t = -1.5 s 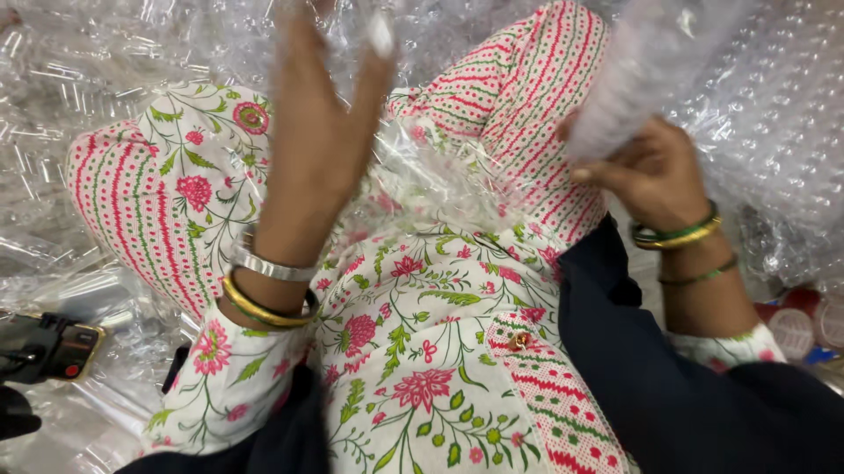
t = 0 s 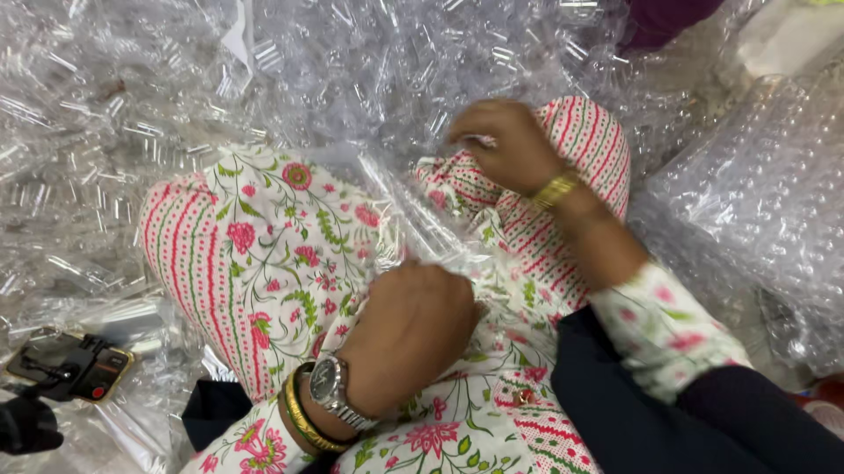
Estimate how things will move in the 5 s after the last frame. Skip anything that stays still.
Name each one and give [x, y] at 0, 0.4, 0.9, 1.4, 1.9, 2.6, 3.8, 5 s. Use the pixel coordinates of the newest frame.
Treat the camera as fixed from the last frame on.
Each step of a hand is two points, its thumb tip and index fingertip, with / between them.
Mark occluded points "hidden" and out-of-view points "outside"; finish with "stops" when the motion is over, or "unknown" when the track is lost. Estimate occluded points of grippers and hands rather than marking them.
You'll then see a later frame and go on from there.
clear plastic bag: [429, 237] [437, 235] [437, 244] [439, 252] [433, 254] [425, 241] [422, 240] [430, 244]
small clear plastic bottle: hidden hidden [402, 162] [412, 173] [415, 166] [364, 167] hidden hidden
left hand: [473, 303]/[448, 309] [442, 226]/[416, 222] [419, 186]/[394, 138] [424, 196]/[402, 152] [435, 197]/[402, 155] [373, 168]/[378, 164] [373, 170]/[364, 138] [375, 171]/[381, 178]
right hand: [457, 149]/[448, 142] [432, 140]/[428, 137] [426, 174]/[413, 147] [424, 178]/[416, 167] [429, 170]/[424, 170] [444, 104]/[446, 84] [396, 147]/[392, 132] [396, 165]/[378, 153]

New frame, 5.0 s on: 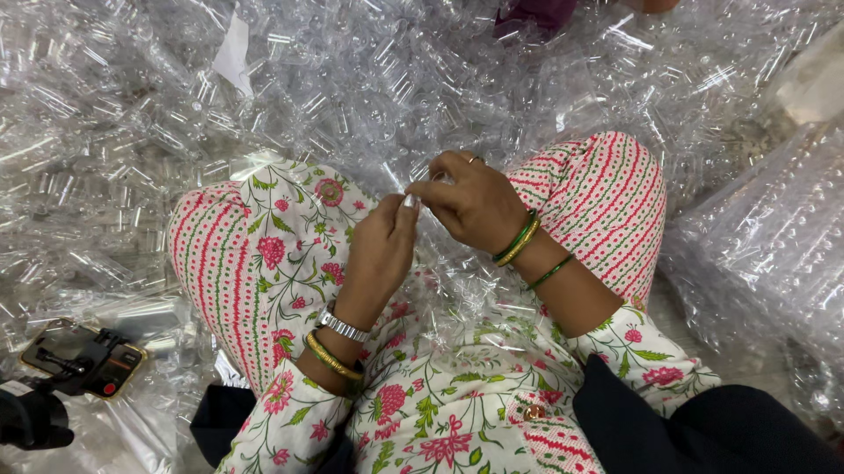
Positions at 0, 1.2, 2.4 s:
clear plastic bag: [462, 283] [463, 278] [452, 258]
left hand: [410, 204]/[413, 209] [426, 210]/[427, 212] [398, 185]/[394, 162]
right hand: [433, 201]/[416, 189] [453, 193]/[438, 180] [420, 144]/[421, 113]

